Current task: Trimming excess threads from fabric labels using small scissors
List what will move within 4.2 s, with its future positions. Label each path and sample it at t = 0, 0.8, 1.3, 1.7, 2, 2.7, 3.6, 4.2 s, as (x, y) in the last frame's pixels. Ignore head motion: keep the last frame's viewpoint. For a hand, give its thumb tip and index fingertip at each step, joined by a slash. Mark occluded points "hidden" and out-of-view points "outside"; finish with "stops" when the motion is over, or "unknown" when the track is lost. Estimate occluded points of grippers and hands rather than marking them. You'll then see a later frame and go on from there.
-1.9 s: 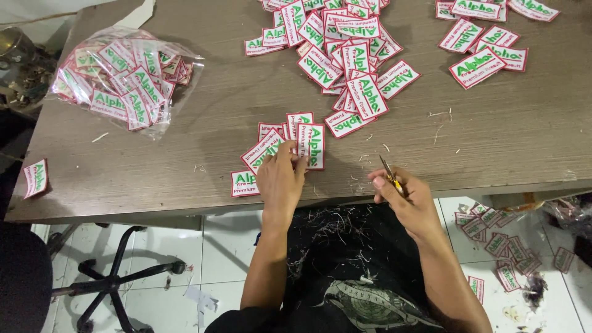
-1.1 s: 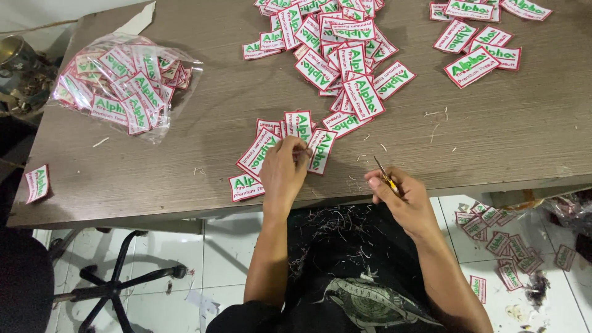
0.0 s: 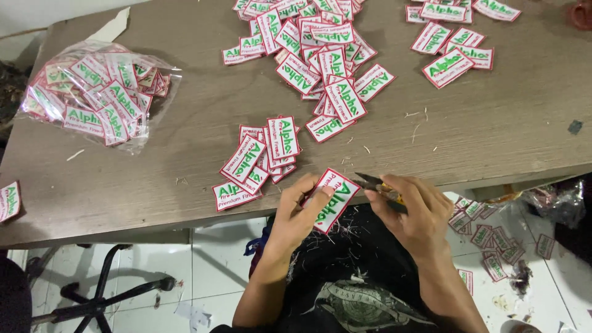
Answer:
yellow-handled thread snips: (381, 187) (380, 185) (370, 190) (368, 190) (365, 192) hidden hidden (389, 199)
red-bordered Alpha fabric label: (332, 200) (334, 200) (334, 204) (337, 205) (334, 203) (339, 208) (349, 216) (345, 216)
left hand: (328, 186)/(328, 198) (333, 186)/(333, 190) (335, 189)/(336, 197) (338, 192)/(340, 200) (336, 192)/(338, 198) (339, 193)/(342, 197) (354, 202)/(356, 208) (317, 166)/(323, 174)
right hand: (367, 188)/(381, 176) (369, 185)/(380, 175) (366, 190)/(371, 183) (366, 194)/(372, 184) (365, 195)/(369, 187) (372, 196)/(372, 196) (372, 194)/(371, 196) (371, 199)/(373, 204)

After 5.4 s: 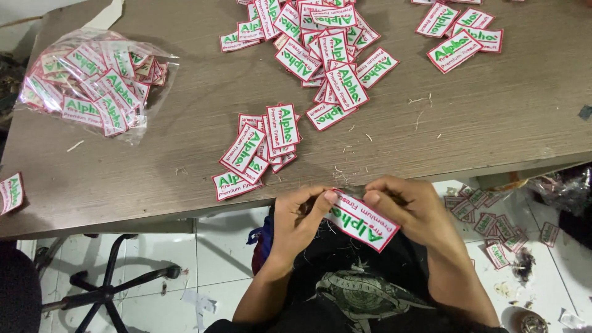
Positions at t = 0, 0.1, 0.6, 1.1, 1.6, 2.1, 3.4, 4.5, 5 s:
yellow-handled thread snips: hidden hidden hidden (387, 207) (381, 193) (412, 181) (384, 186) (369, 181) (362, 186)
red-bordered Alpha fabric label: (362, 221) (363, 224) (367, 229) (352, 220) (346, 202) (346, 207) (343, 189) (342, 168) (343, 166)
left hand: (337, 196)/(338, 194) (338, 195)/(340, 197) (339, 198)/(343, 198) (325, 186)/(327, 202) (344, 200)/(339, 215) (336, 205)/(334, 216) (302, 171)/(309, 155) (339, 189)/(341, 184) (336, 185)/(335, 197)
right hand: (371, 194)/(365, 201) (367, 198)/(361, 204) (366, 200)/(361, 205) (371, 212)/(371, 219) (368, 198)/(375, 191) (388, 179)/(395, 188) (362, 185)/(362, 192) (355, 180)/(354, 187) (349, 193)/(367, 180)

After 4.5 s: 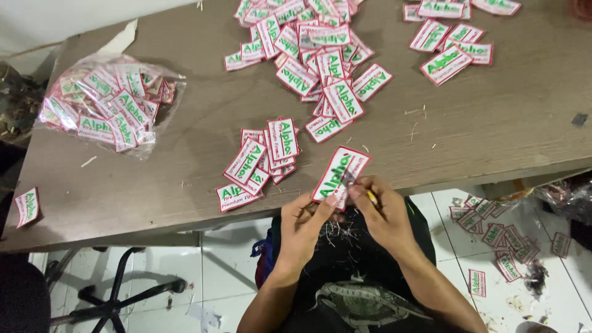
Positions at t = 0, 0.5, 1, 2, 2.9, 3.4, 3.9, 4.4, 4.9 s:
yellow-handled thread snips: (364, 190) (358, 195) (355, 201) (359, 167) (349, 157) (366, 168) (357, 191) (363, 199) (369, 209)
red-bordered Alpha fabric label: (340, 178) (341, 176) (341, 181) (338, 186) (356, 41) stops
red-bordered Alpha fabric label: (283, 139) (283, 139) (283, 139) (283, 139) (282, 140) (338, 177) (333, 204) (335, 219) (338, 235)
left hand: (335, 197)/(338, 193) (332, 194)/(332, 205) (327, 202)/(328, 207) (315, 197)/(318, 198) (280, 131)/(275, 123) (273, 128)/(283, 126) (334, 190)/(332, 196) (333, 198)/(339, 197) (343, 209)/(348, 210)
right hand: (351, 189)/(351, 196) (346, 202)/(363, 189) (345, 206)/(355, 203) (348, 173)/(352, 170) (332, 159)/(330, 163) (342, 172)/(352, 189) (365, 185)/(356, 206) (360, 203)/(363, 222) (359, 211)/(360, 220)

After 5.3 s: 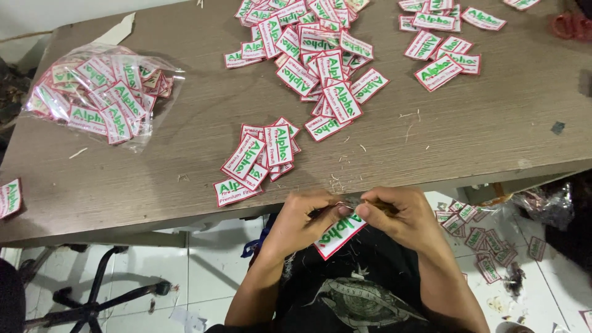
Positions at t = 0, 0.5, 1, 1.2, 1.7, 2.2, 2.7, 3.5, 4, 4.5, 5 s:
yellow-handled thread snips: (364, 203) (371, 203) (377, 204) (417, 176) (425, 175) (408, 187) (387, 195) (371, 201) (364, 199) stops
red-bordered Alpha fabric label: (339, 232) (341, 234) (341, 222) (367, 190) (374, 184) (360, 175) (361, 181) (345, 208) (345, 207) stops
left hand: (344, 208)/(349, 207) (346, 212)/(339, 224) (347, 209)/(346, 198) (325, 209)/(331, 210) (308, 181)/(315, 188) (345, 199)/(346, 199) (350, 204)/(350, 203) (341, 195)/(340, 187) (340, 197)/(337, 187) stops
right hand: (360, 207)/(361, 215) (359, 205)/(360, 217) (359, 200)/(363, 208) (393, 174)/(395, 179) (404, 171)/(399, 178) (388, 174)/(393, 173) (369, 189)/(369, 190) (357, 205)/(370, 194) (356, 204)/(368, 197) stops

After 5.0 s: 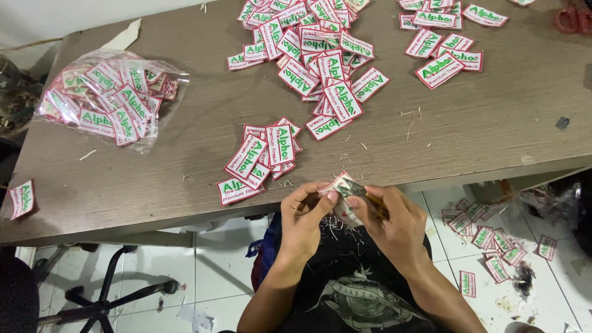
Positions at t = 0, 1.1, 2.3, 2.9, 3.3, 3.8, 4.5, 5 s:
yellow-handled thread snips: (363, 193) (362, 194) (368, 192) (368, 193) (367, 197) (360, 181) (367, 112) (392, 93)
red-bordered Alpha fabric label: (345, 200) (346, 201) (347, 201) (349, 203) (350, 206) (353, 190) (348, 129) (359, 96)
left hand: (339, 192)/(332, 184) (339, 193)/(334, 185) (340, 191)/(334, 182) (342, 193)/(336, 184) (343, 194)/(339, 184) (341, 179)/(336, 168) (301, 92)/(312, 109) (345, 79)/(350, 81)
right hand: (354, 197)/(367, 191) (354, 202)/(368, 196) (360, 197)/(372, 191) (358, 198)/(369, 192) (358, 199)/(368, 196) (357, 178)/(365, 179) (349, 120)/(358, 125) (376, 102)/(384, 102)

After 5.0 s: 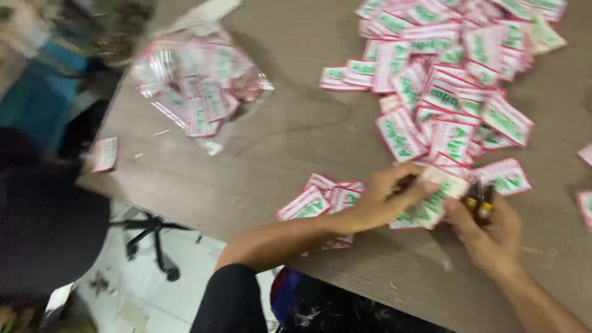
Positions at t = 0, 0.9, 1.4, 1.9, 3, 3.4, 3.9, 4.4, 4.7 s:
yellow-handled thread snips: (479, 201) (449, 186) (452, 180) (429, 184) (452, 189) (444, 190) (423, 178) (432, 184) (435, 188)
red-bordered Alpha fabric label: (435, 196) (408, 176) (408, 172) (398, 160) (405, 177) (404, 178) (404, 194) (400, 200) (400, 195)
left hand: (430, 188)/(433, 183) (403, 180)/(399, 164) (381, 147)/(389, 140) (385, 171)/(387, 168) (388, 185)/(391, 182) (397, 176)/(397, 166) (390, 179)/(395, 173) (390, 183)/(396, 178) (383, 152)/(392, 170)
right hand: (452, 203)/(461, 202) (420, 180)/(432, 178) (426, 169)/(430, 165) (415, 189)/(431, 174) (422, 179)/(422, 183) (417, 180)/(418, 192) (419, 181)/(433, 171) (419, 180)/(433, 177) (417, 186)/(422, 184)

